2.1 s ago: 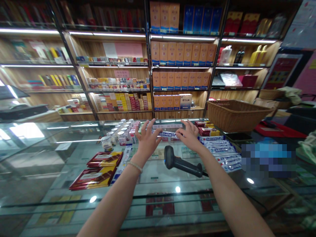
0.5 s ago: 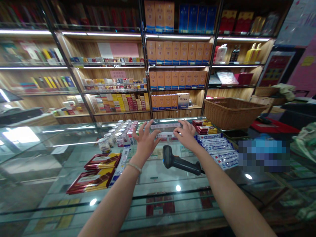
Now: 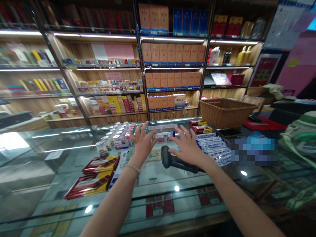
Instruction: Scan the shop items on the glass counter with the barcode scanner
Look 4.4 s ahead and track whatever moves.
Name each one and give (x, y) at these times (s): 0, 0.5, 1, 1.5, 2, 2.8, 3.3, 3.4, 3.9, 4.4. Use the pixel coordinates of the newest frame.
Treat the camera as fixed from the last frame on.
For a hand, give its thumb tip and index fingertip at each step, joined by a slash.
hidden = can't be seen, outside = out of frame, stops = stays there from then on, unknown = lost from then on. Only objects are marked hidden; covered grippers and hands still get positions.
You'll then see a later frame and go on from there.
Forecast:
black handheld barcode scanner: (175, 161) (175, 161) (172, 155) (172, 156) (171, 149) (170, 152) (176, 153) stops
right hand: (169, 149)/(170, 140) (171, 168)/(174, 158) (175, 162)/(176, 156) (174, 162)/(177, 158) (175, 154)/(175, 147) (171, 159)/(171, 149) (171, 139)/(173, 129) (172, 136)/(170, 127) (171, 138)/(170, 132) (171, 136)/(171, 134)

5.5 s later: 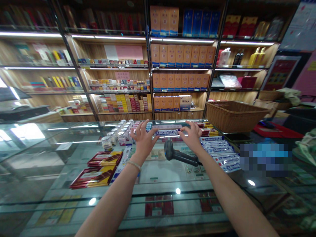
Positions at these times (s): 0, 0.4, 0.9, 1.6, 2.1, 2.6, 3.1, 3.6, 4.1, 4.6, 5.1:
blue and white candy stick pack: (168, 133) (171, 132) (208, 130) (230, 137) (229, 138) (223, 138) (223, 138) (223, 138) hidden hidden hidden
left hand: (158, 136)/(157, 131) (161, 136)/(160, 131) (193, 136)/(192, 130) (212, 145)/(213, 142) (211, 147)/(214, 145) (215, 147)/(214, 142) (216, 148)/(213, 136) (196, 144)/(193, 133) (169, 146)/(167, 137) (142, 152)/(140, 142) (125, 164)/(122, 153)
right hand: (180, 131)/(180, 133) (183, 128)/(183, 130) (217, 127)/(217, 129) (236, 139)/(235, 141) (237, 144)/(235, 144) (233, 143)/(233, 140) (228, 144)/(229, 135) (215, 142)/(216, 131) (196, 142)/(196, 132) (170, 146)/(171, 136) (145, 151)/(145, 139)

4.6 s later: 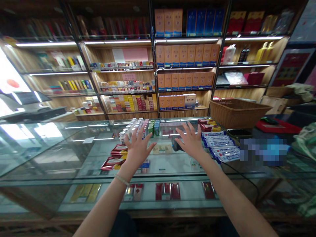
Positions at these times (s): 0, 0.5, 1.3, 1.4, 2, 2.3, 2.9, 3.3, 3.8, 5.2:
blue and white candy stick pack: hidden (135, 154) (135, 154) (135, 154) (143, 156) (145, 155) (148, 148) (157, 135) (176, 124) (177, 125)
left hand: (154, 143)/(152, 135) (140, 153)/(137, 144) (141, 161)/(137, 157) (141, 161)/(137, 157) (146, 162)/(144, 159) (144, 161)/(144, 160) (142, 149)/(143, 152) (150, 136)/(149, 139) (169, 125)/(167, 127) (171, 131)/(169, 126)
right hand: (176, 138)/(177, 130) (155, 143)/(155, 133) (145, 149)/(139, 146) (144, 149)/(139, 146) (154, 153)/(154, 149) (156, 152)/(155, 150) (157, 144)/(158, 145) (164, 133)/(165, 134) (182, 124)/(182, 124) (183, 130)/(183, 125)

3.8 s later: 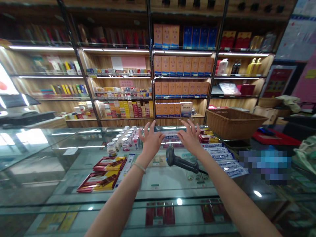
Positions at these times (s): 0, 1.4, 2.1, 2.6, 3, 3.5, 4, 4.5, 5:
black handheld barcode scanner: (179, 161) (179, 161) (179, 161) (179, 161) (179, 161) (179, 161) (179, 161) (173, 154) (176, 153)
left hand: (163, 136)/(162, 138) (166, 143)/(164, 136) (165, 142)/(164, 138) (166, 141)/(164, 136) (166, 142)/(166, 138) (161, 140)/(160, 136) (160, 141)/(159, 136) stops
right hand: (178, 135)/(178, 135) (179, 141)/(180, 136) (179, 141)/(179, 138) (179, 138)/(180, 138) (179, 140)/(179, 140) (179, 140)/(178, 132) (173, 168)/(178, 156) (177, 162)/(177, 154) (179, 161)/(179, 154)

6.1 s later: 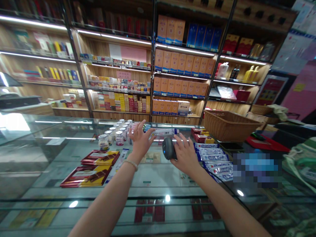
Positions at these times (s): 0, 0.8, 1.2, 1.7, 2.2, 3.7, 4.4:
black handheld barcode scanner: (170, 150) (168, 156) (176, 158) stops
blue and white candy stick pack: (165, 132) (165, 132) (165, 134) (167, 136) (168, 138) (170, 135) (199, 133)
left hand: (154, 136)/(154, 131) (155, 137)/(154, 132) (156, 137)/(156, 132) (160, 139)/(160, 134) (162, 139)/(161, 137) (157, 135)/(155, 135) (185, 134)/(184, 136)
right hand: (171, 158)/(172, 147) (167, 167)/(171, 154) (173, 141)/(171, 127) (174, 141)/(172, 135) (175, 138)/(174, 136) (183, 135)/(183, 136) (213, 131)/(214, 133)

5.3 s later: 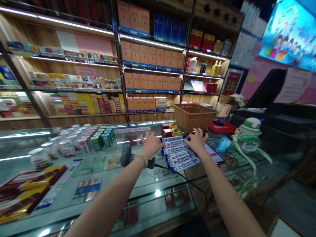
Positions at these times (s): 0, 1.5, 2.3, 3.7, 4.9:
blue and white candy stick pack: (59, 185) (59, 185) hidden (65, 185) (91, 176)
left hand: (164, 144)/(161, 145) (158, 140)/(154, 131) (98, 155)/(96, 147) (59, 202)/(55, 201) (78, 188)/(73, 188)
right hand: (187, 139)/(188, 139) (176, 138)/(178, 131) (135, 143)/(137, 136) (83, 174)/(77, 174) (106, 172)/(103, 168)

